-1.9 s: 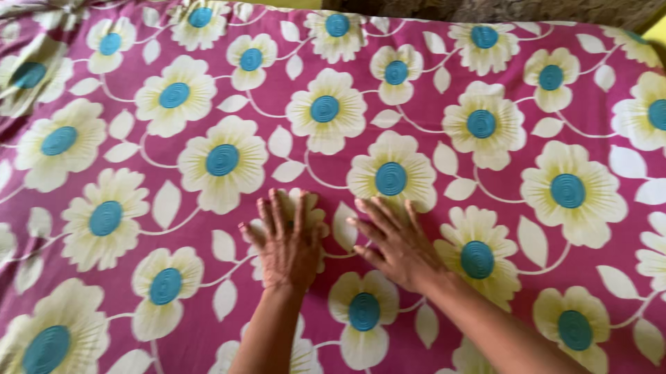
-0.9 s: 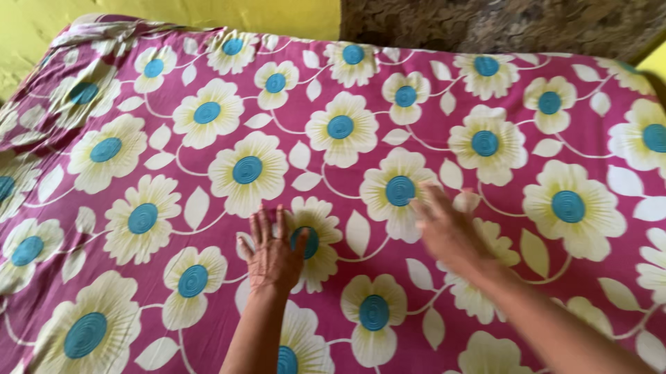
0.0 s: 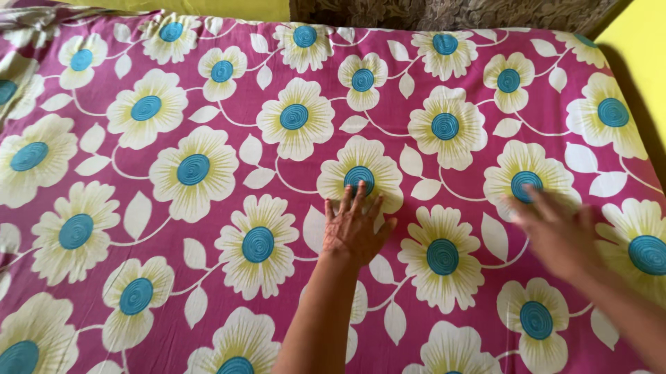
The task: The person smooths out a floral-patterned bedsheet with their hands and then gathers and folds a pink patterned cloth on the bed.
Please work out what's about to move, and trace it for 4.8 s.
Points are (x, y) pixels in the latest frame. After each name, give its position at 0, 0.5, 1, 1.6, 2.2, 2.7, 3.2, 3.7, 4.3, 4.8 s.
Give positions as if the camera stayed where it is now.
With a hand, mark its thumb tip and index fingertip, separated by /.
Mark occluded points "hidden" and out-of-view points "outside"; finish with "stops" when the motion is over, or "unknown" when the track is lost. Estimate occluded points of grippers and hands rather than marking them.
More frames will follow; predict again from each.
left hand: (394, 221)/(379, 192) (245, 237)/(215, 208) (297, 221)/(269, 199) (337, 224)/(317, 187) (255, 239)/(220, 213) (363, 216)/(328, 177) (300, 226)/(273, 195) (272, 234)/(240, 207) (463, 255)/(442, 209) (298, 229)/(268, 202)
right hand: (528, 227)/(510, 199) (346, 220)/(347, 189) (350, 230)/(347, 195) (482, 203)/(494, 174) (289, 274)/(279, 230) (515, 231)/(524, 193) (403, 234)/(402, 201) (299, 290)/(285, 246) (523, 238)/(535, 207) (416, 216)/(400, 205)

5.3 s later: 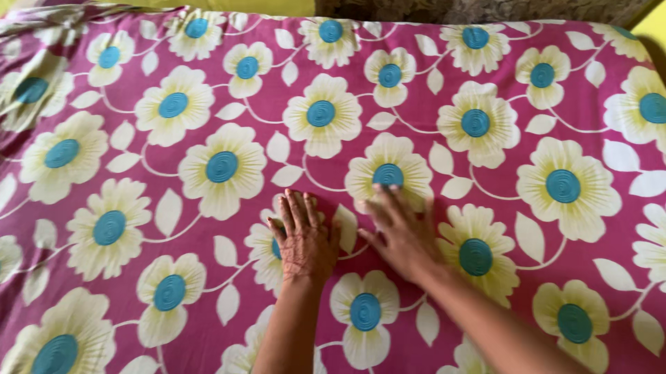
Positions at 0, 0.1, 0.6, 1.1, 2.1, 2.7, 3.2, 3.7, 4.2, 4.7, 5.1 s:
left hand: (338, 224)/(304, 194) (359, 223)/(326, 194) (468, 229)/(452, 190) (281, 230)/(252, 200) (476, 257)/(460, 211) (253, 251)/(225, 222) (316, 232)/(298, 199) (488, 276)/(483, 232) (331, 229)/(312, 188) (290, 221)/(261, 195) (453, 236)/(437, 190)
right hand: (362, 232)/(366, 196) (401, 226)/(410, 190) (623, 232)/(645, 204) (387, 195)/(392, 158) (565, 235)/(578, 203) (373, 217)/(374, 176) (362, 241)/(351, 206) (529, 244)/(532, 203) (489, 222)/(493, 181) (316, 253)/(309, 210) (500, 239)/(504, 205)

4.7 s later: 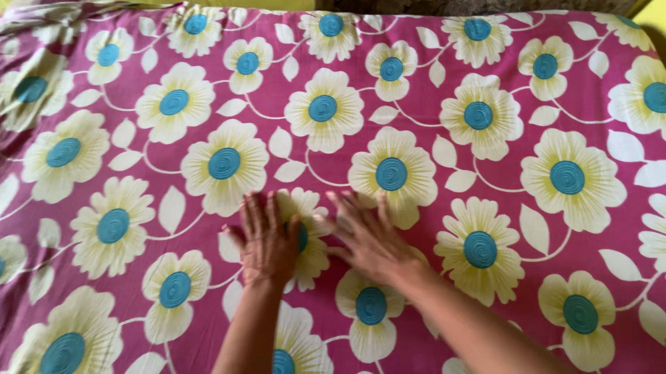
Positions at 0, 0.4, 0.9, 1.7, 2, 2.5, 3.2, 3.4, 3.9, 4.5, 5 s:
left hand: (297, 218)/(268, 191) (463, 233)/(447, 187) (388, 220)/(368, 181) (340, 234)/(303, 192) (466, 255)/(436, 201) (422, 227)/(404, 187) (419, 227)/(388, 182) (468, 236)/(445, 184) (505, 248)/(485, 203) (188, 298)/(151, 262) outside
right hand: (324, 251)/(316, 207) (512, 237)/(516, 201) (558, 215)/(581, 176) (379, 240)/(378, 202) (511, 247)/(517, 209) (565, 214)/(584, 185) (441, 241)/(436, 207) (513, 249)/(515, 211) (655, 260)/(664, 212) (286, 273)/(272, 234) (140, 338)/(106, 305)

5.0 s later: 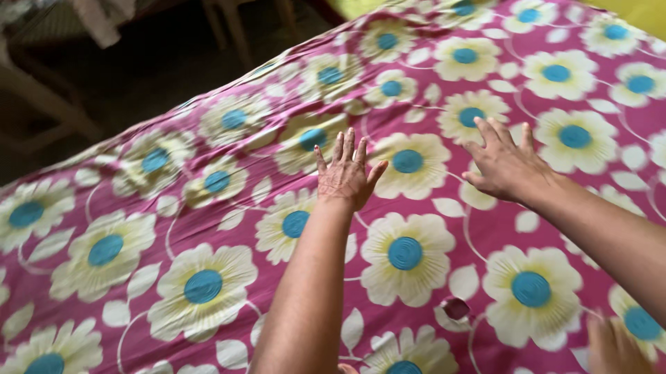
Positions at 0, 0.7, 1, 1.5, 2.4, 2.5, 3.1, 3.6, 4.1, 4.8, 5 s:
left hand: (388, 163)/(364, 134) (199, 222)/(176, 204) (107, 255)/(70, 245) outside outside outside outside outside outside outside outside
right hand: (466, 178)/(463, 141) (259, 202)/(257, 167) (162, 222)/(153, 197) (87, 199)/(59, 184) (53, 155)/(4, 154) (58, 160)/(4, 162) (3, 225)/outside outside outside outside outside

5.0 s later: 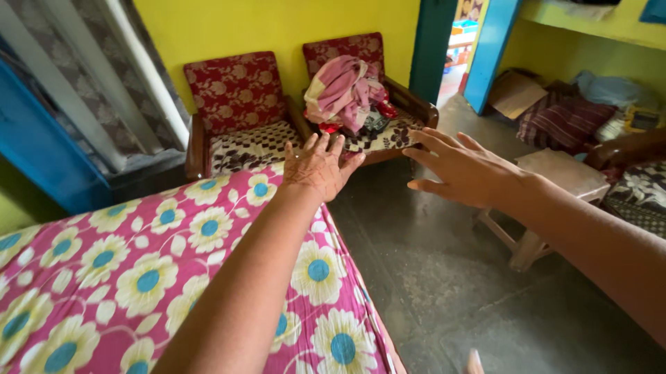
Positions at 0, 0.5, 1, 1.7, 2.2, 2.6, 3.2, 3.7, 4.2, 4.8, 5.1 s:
pink and white patterned cloth: (343, 92) (343, 92) (343, 92) (343, 92) (343, 92) (343, 92) (343, 92) (343, 92) (343, 92) (331, 57) (314, 38)
left hand: (363, 158)/(339, 133) (363, 142)/(343, 123) (394, 106)/(372, 89) (411, 100)/(390, 87) (378, 89)/(360, 82) (361, 71)/(344, 65) (328, 68)/(311, 63) (328, 69)/(309, 61) (315, 74)/(295, 67) (298, 66)/(271, 44) (264, 22)/outside
right hand: (414, 187)/(407, 147) (405, 163)/(397, 132) (462, 114)/(448, 88) (462, 108)/(450, 88) (418, 90)/(412, 74) (383, 80)/(370, 64) (351, 72)/(335, 57) (354, 75)/(332, 54) (331, 87)/(316, 80) (288, 38)/(282, 28) (275, 10)/outside

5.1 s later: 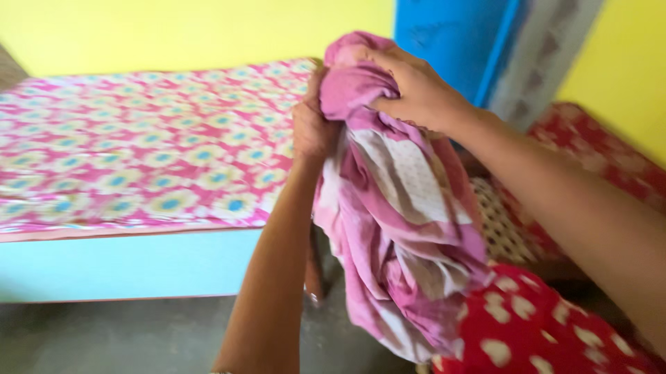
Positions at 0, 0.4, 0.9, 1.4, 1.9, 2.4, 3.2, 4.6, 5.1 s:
pink and white patterned cloth: (395, 192) (267, 88) (185, 59) (133, 55) (180, 128) (177, 100) (169, 96) (178, 63) (193, 88)
left hand: (348, 103)/(329, 67) outside outside (51, 22)/outside (101, 90)/(101, 93) (148, 77)/(137, 78) (122, 20)/(123, 23) (148, 54)/(139, 57) (113, 14)/(121, 21)
right hand: (376, 105)/(361, 52) (267, 64)/outside outside outside (187, 63)/(190, 65) (152, 15)/(153, 16) (146, 39)/(135, 30) outside (171, 15)/outside

